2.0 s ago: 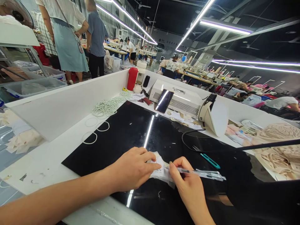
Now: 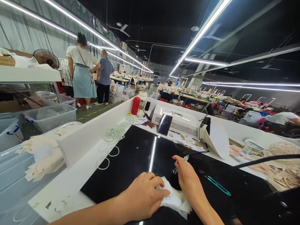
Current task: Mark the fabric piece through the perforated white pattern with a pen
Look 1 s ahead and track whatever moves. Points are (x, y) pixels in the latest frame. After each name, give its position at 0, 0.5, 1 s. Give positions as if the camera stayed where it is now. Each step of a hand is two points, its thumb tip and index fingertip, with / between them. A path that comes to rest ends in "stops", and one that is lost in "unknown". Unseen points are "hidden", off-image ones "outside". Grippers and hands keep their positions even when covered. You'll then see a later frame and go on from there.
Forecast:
clear plastic pen: (181, 164) (165, 142) (162, 139)
right hand: (177, 164)/(172, 159) (165, 139)/(166, 141) (162, 139)/(163, 141)

